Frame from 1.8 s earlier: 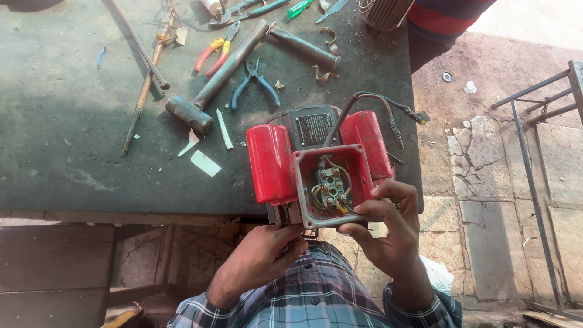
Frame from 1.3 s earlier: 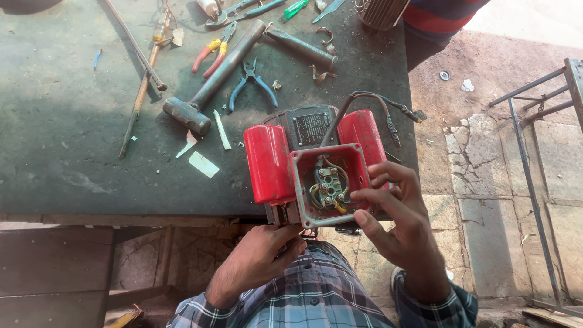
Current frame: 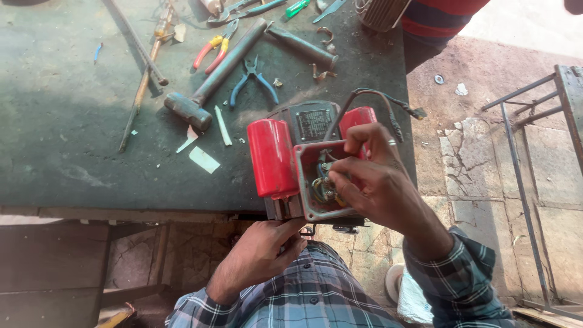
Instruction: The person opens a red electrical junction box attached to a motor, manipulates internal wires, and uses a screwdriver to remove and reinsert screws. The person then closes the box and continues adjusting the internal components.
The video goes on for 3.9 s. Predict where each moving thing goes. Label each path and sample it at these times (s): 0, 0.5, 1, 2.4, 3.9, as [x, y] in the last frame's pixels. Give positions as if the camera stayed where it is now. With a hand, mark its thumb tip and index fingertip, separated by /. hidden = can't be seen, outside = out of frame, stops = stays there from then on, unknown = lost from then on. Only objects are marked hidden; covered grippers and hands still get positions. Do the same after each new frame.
right hand: [336, 181]/[338, 173] [347, 183]/[351, 175] [343, 182]/[354, 178] [378, 216]/[376, 202] [379, 196]/[381, 206]

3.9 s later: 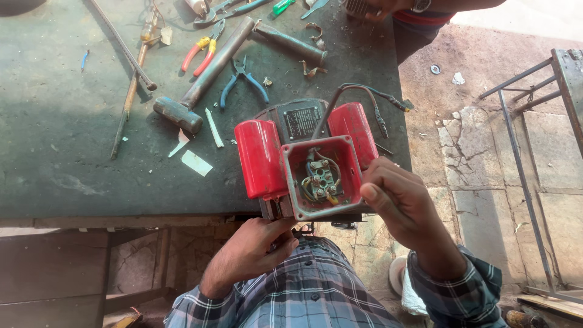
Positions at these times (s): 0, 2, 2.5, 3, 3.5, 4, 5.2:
right hand: [367, 192]/[371, 201] [341, 221]/[349, 190] [351, 206]/[347, 184] [350, 206]/[348, 184] [338, 213]/[344, 190] [338, 213]/[342, 196] [334, 214]/[342, 202]

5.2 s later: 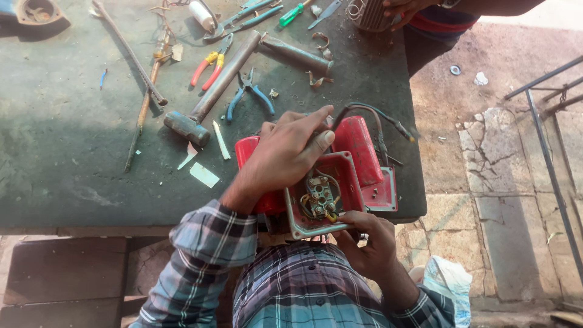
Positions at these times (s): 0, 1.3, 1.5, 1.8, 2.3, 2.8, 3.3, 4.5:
black power cable: [349, 106] [325, 97] [328, 97] [326, 99] [326, 101] [329, 106] [344, 105] [348, 107]
left hand: [329, 136]/[328, 109] [327, 129]/[318, 123] [328, 132]/[321, 124] [329, 135]/[322, 124] [328, 138]/[321, 126] [327, 142]/[321, 124] [325, 145]/[324, 110] [316, 141]/[318, 125]
right hand: [336, 229]/[343, 217] [335, 229]/[344, 218] [334, 229]/[344, 218] [335, 229]/[346, 219] [338, 229]/[348, 219] [340, 230]/[350, 218] [340, 233]/[353, 223] [340, 240]/[357, 226]

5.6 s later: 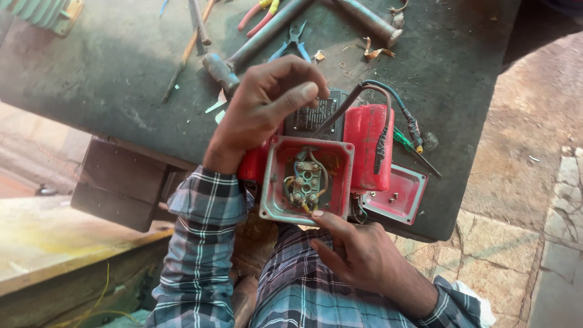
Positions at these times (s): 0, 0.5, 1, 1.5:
motor with red junction box: [312, 157] [316, 153] [334, 143] [326, 152]
left hand: [312, 88]/[321, 85] [315, 74]/[322, 72] [340, 115]/[353, 104] [325, 113]/[342, 93]
right hand: [317, 248]/[318, 210] [325, 248]/[323, 205] [332, 229]/[344, 196] [319, 224]/[340, 205]

